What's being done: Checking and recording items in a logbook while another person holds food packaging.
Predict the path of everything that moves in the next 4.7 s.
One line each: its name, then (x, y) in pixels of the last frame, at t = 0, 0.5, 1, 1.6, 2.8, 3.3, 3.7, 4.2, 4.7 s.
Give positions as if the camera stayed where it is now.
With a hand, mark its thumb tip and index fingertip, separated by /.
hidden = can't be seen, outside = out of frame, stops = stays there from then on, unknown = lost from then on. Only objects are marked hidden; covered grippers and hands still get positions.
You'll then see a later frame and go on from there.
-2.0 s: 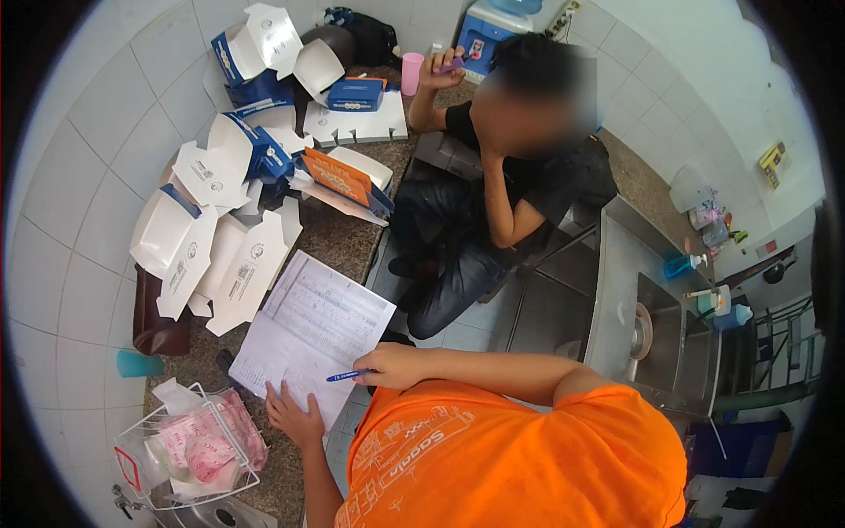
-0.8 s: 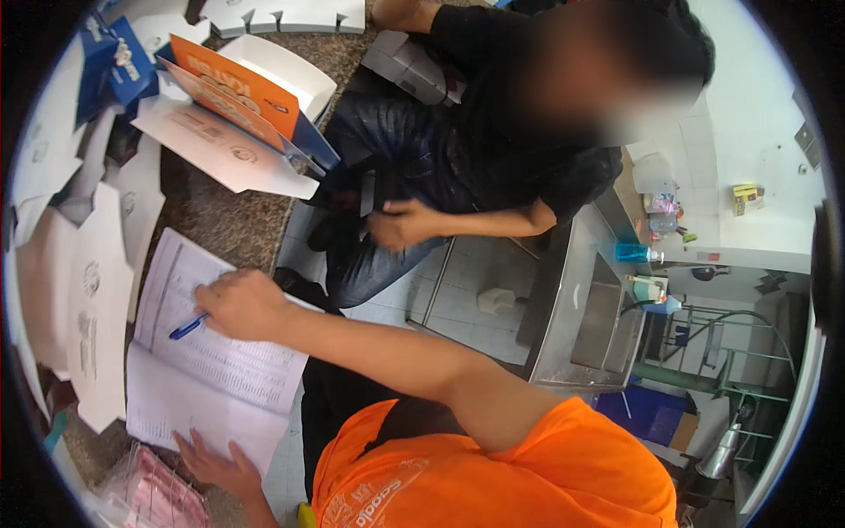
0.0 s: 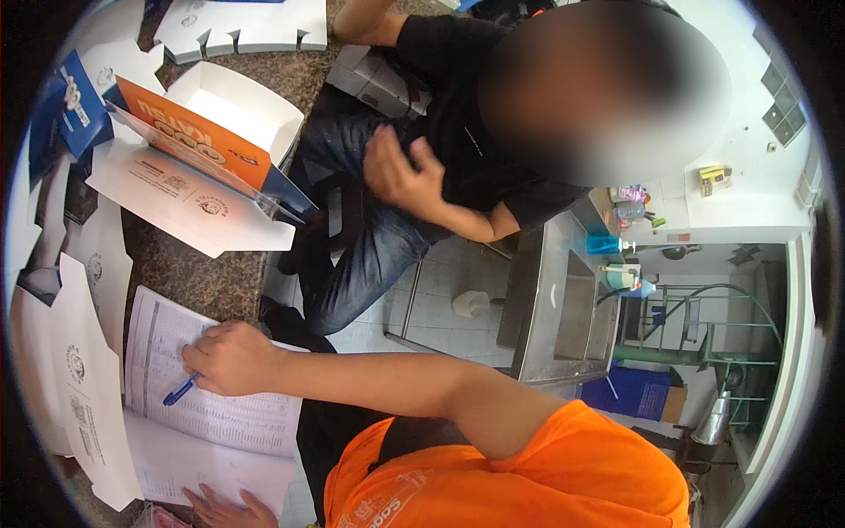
blue ballpoint pen: (182, 388) (181, 386) (181, 368) (179, 351) (176, 352) (177, 349) (175, 349) (178, 346) (190, 321)
left hand: (242, 487)/(199, 483) (241, 487)/(197, 483) (233, 477)/(193, 475) (230, 467)/(193, 464) (228, 467)/(191, 463) (230, 467)/(193, 465) (230, 468)/(192, 465) (231, 465)/(194, 462) (237, 459)/(196, 455)
right hand: (203, 378)/(198, 357) (202, 376)/(194, 355) (199, 362)/(195, 342) (196, 349)/(197, 331) (194, 348)/(195, 328) (194, 347)/(196, 328) (194, 347)/(195, 328) (198, 343)/(199, 326) (202, 321)/(204, 307)

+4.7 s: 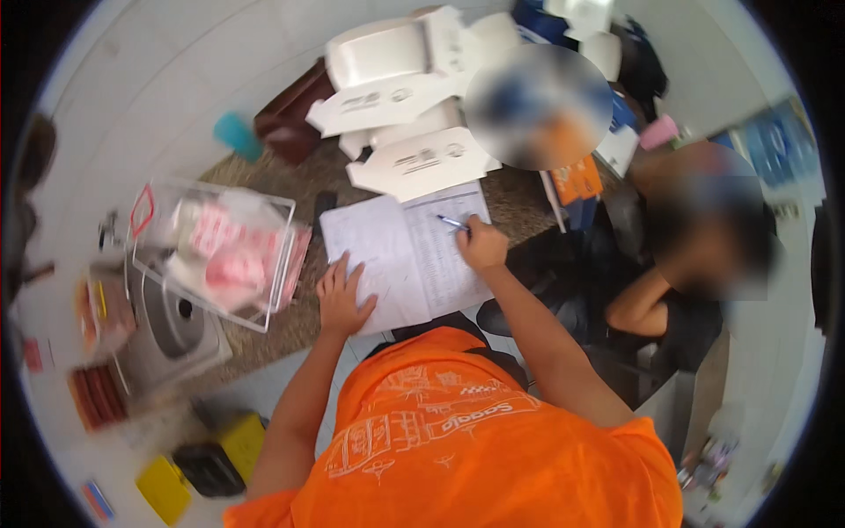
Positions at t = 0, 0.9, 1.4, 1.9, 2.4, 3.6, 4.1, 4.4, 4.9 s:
blue ballpoint pen: (454, 223) (474, 220) (461, 251) (448, 260) (373, 254) (487, 238) (482, 243) (490, 243) (462, 259)
right hand: (461, 230)/(468, 227) (457, 231)/(460, 237) (433, 258)/(434, 258) (422, 260)/(424, 256) (359, 256)/(357, 249) (464, 234)/(468, 235) (461, 236)/(464, 230) (462, 234)/(468, 236) (441, 239)/(437, 237)

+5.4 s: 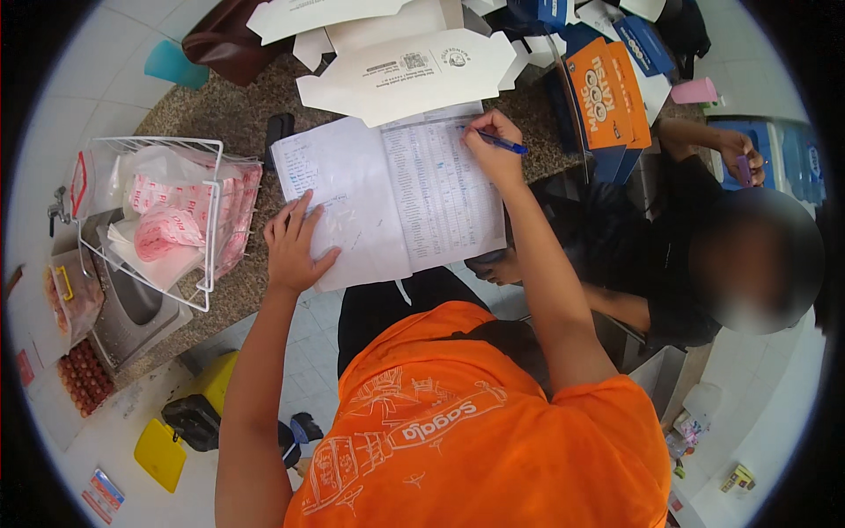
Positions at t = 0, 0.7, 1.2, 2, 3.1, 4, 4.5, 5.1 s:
blue ballpoint pen: (495, 139) (499, 141) (494, 140) (489, 140) (466, 159) (465, 136) (485, 134) (485, 143)
right hand: (466, 133)/(471, 131) (468, 130)/(475, 134) (463, 129)/(472, 134) (460, 129)/(474, 135) (468, 138)/(478, 131) (467, 132)/(474, 117) (475, 124)/(483, 115) (473, 131)/(483, 123)

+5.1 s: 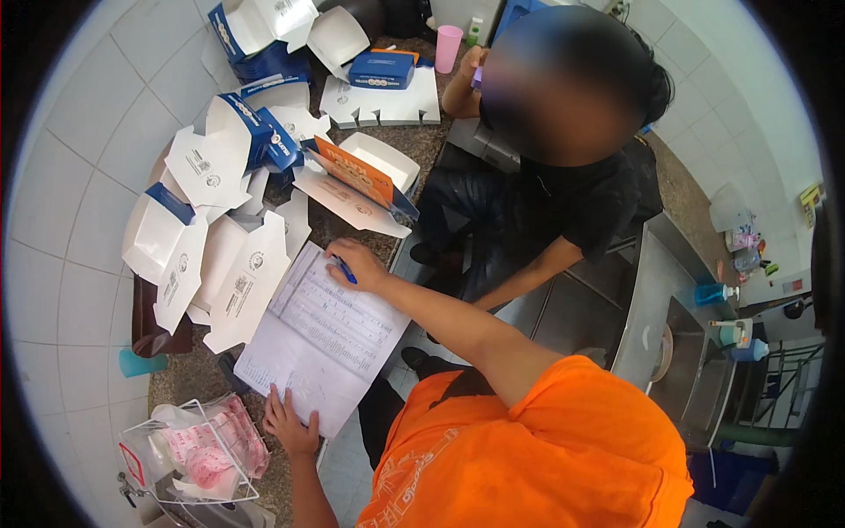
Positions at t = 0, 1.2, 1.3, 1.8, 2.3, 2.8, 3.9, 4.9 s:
blue ballpoint pen: (345, 268) (342, 270) (341, 270) (346, 270) (357, 254) (357, 289) (295, 368) (297, 352)
right hand: (330, 269)/(331, 258) (330, 272)/(329, 259) (330, 273)/(329, 260) (331, 275)/(333, 259) (341, 260)/(340, 248) (329, 277)/(324, 268) (286, 378)/(284, 374) (285, 362)/(279, 355)

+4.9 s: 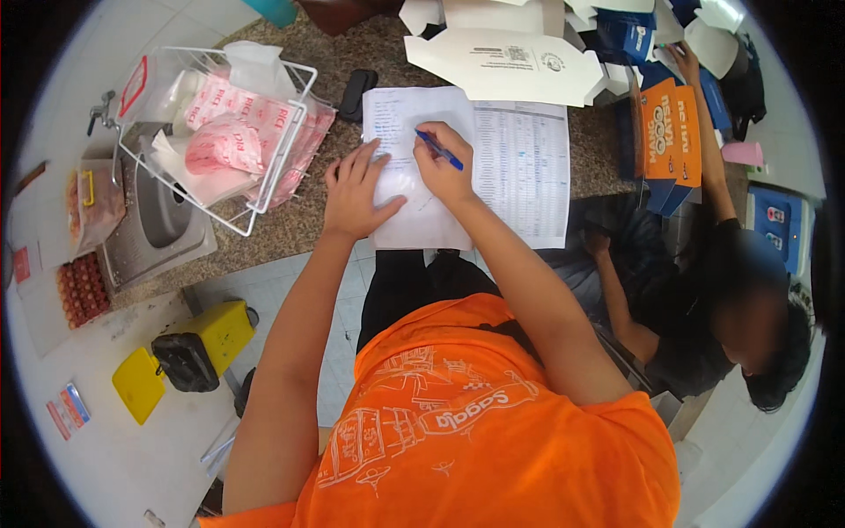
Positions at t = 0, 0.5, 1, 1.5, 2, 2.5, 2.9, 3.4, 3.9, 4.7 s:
blue ballpoint pen: (440, 149) (425, 157) (468, 182) (569, 153) (568, 151) (566, 151) (562, 152) (562, 151) (561, 150) (536, 166)
right hand: (418, 142)/(420, 131) (403, 155)/(405, 147) (443, 167)/(449, 163) (545, 140)/(548, 140) (540, 137)/(547, 139) (540, 136)/(547, 141) (541, 136)/(549, 142) (540, 136)/(548, 143) (541, 135)/(550, 142) (512, 146)/(517, 147)

